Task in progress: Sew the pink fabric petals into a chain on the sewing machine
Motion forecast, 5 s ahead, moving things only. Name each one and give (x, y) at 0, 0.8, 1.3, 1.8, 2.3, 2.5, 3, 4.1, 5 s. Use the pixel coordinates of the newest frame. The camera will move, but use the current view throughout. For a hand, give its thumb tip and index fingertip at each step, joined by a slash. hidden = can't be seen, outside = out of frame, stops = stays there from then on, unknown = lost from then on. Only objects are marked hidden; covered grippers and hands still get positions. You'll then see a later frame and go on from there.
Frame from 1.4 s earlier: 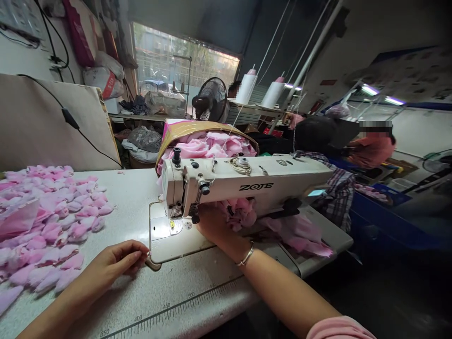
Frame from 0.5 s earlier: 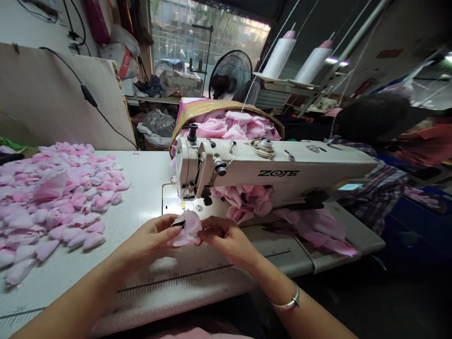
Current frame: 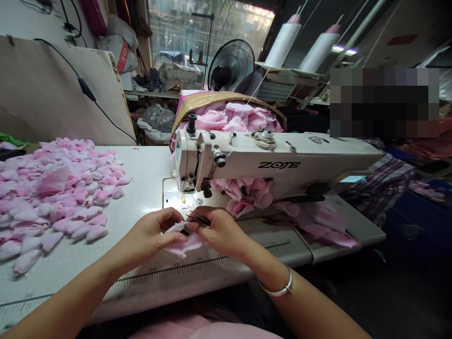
pale pink fabric petal: (185, 239) (178, 236) (172, 232) (169, 225) (169, 225) (168, 223) (175, 221) (175, 217) (173, 212)
pink fabric petal: (53, 180) (53, 180) (53, 180) (53, 180) (53, 180) (53, 180) (53, 180) (39, 166) (134, 225)
metal tweezers: (198, 220) (194, 222) (190, 222) (184, 235) (179, 248) (178, 247) (181, 243) hidden hidden
left hand: (188, 235)/(186, 228) (185, 223)/(183, 224) (179, 227)/(179, 228) (177, 223)/(171, 219) (174, 207)/(172, 211) (174, 204)/(173, 208) (175, 206)/(177, 210) (38, 164)/(36, 167) (137, 211)/(135, 209)
right hand: (187, 225)/(187, 227) (187, 222)/(187, 221) (184, 225)/(185, 226) (189, 233)/(180, 228) (188, 237)/(173, 228) (188, 235)/(172, 226) (191, 235)/(172, 223) (200, 234)/(178, 218) (138, 247)/(147, 230)

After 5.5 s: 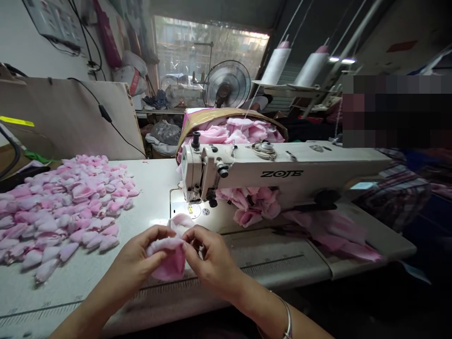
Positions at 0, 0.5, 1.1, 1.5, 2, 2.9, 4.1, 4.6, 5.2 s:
pink fabric petal: (168, 258) (174, 207) (183, 215) (187, 214) (187, 214) (186, 212) stops
left hand: (172, 249)/(173, 241) (179, 215)/(178, 213) (189, 228)/(193, 221) (193, 227)/(196, 221) (192, 226)/(196, 220) (190, 226)/(200, 222) (186, 221)/(195, 216) (189, 219)/(197, 215) (192, 219)/(198, 217)
right hand: (183, 245)/(181, 248) (212, 239)/(191, 232) (209, 241)/(193, 234) (207, 239)/(192, 233) (207, 238)/(190, 232) (213, 222)/(207, 220) (212, 216)/(205, 218) unknown

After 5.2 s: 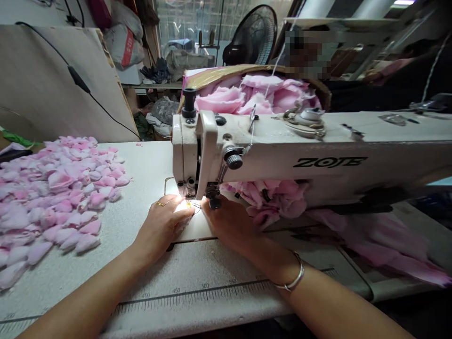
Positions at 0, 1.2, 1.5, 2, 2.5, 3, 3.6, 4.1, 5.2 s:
pink fabric petal: (185, 204) (183, 208) (182, 208) (174, 206) (174, 203) (174, 203) (174, 203) (174, 203) (186, 208)
small folded pink fabric bud: hidden hidden hidden hidden (158, 230) (188, 227) (180, 224) (184, 225) (187, 219)
metal tweezers: hidden hidden hidden hidden (198, 227) (203, 221) (201, 221) (205, 221) hidden
left hand: (188, 216)/(196, 213) (187, 226)/(194, 222) (183, 228)/(194, 224) (116, 191)/(117, 197) (159, 220)/(159, 226) (193, 229)/(190, 230) (183, 217)/(179, 216) (188, 222)/(186, 218) (183, 215)/(180, 216)
right hand: (215, 209)/(208, 213) (204, 243)/(192, 240) (199, 242)/(187, 237) (196, 243)/(179, 235) (183, 230)/(179, 229) (193, 229)/(196, 235) (199, 221)/(184, 214) (200, 224)/(196, 226) (203, 213)/(209, 218)

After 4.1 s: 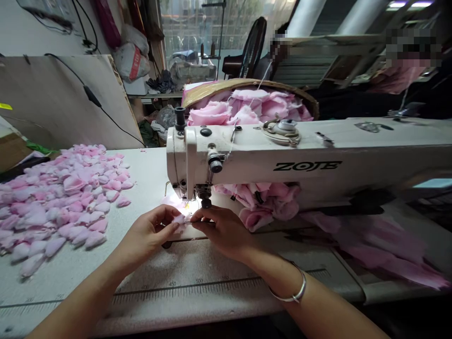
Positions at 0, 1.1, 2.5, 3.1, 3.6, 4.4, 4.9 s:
pink fabric petal: (174, 202) (184, 209) (178, 203) (176, 203) (174, 204) (177, 203) (177, 202)
right hand: (196, 223)/(192, 225) (200, 214)/(206, 219) (206, 209)/(206, 211) (201, 207)/(203, 211) (203, 208)/(205, 210) (207, 205)/(207, 206) (206, 209)/(202, 212)

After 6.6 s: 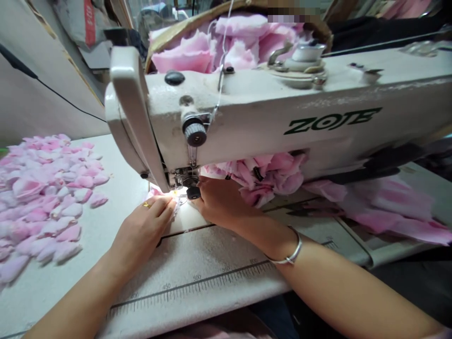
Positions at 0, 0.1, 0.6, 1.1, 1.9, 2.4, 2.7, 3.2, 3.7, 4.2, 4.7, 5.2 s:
pink fabric petal: (162, 194) (161, 194) (159, 195) (156, 195) (166, 200) (171, 197) (169, 196) (165, 193) (159, 190) (170, 198) (160, 191) (158, 190)
left hand: (170, 216)/(177, 205) (169, 216)/(178, 204) (171, 215)/(179, 205) (170, 215)/(180, 202) (172, 204)/(170, 201) (172, 209)/(174, 204) (175, 209)/(176, 204) (172, 214)/(180, 204) (172, 211)/(180, 203) (171, 200)/(168, 202) (173, 210)/(178, 205) (172, 211)/(180, 203)
right hand: (195, 193)/(196, 195) (193, 192)/(195, 195) (191, 194)/(193, 196) (192, 191)/(195, 191) (198, 197)/(196, 198) (193, 203)/(192, 206) (194, 202)/(194, 206) (197, 195)/(196, 201) (197, 192)/(198, 198) (198, 196)/(193, 202) stops

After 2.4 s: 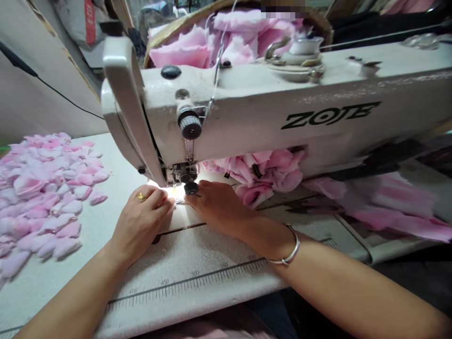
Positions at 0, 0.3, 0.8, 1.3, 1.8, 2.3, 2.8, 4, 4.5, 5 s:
pink fabric petal: (170, 194) (168, 193) (164, 190) (159, 187) (169, 195) (159, 187) (157, 187) (169, 194) (169, 199) (162, 198)
left hand: (171, 206)/(174, 201) (174, 205)/(175, 201) (171, 211)/(179, 201) (172, 208)/(180, 201) (170, 197)/(167, 199) (172, 206)/(177, 202) (172, 207)/(180, 200) (163, 195)/(165, 195) (164, 193)/(166, 197) (164, 202)/(167, 193)
right hand: (193, 200)/(191, 203) (194, 199)/(193, 203) (197, 192)/(196, 198) (197, 189)/(197, 195) (197, 193)/(193, 199) (195, 197)/(195, 201) (195, 195)/(195, 198) (194, 193)/(195, 196) (188, 200)/(185, 197) (178, 202)/(177, 197)

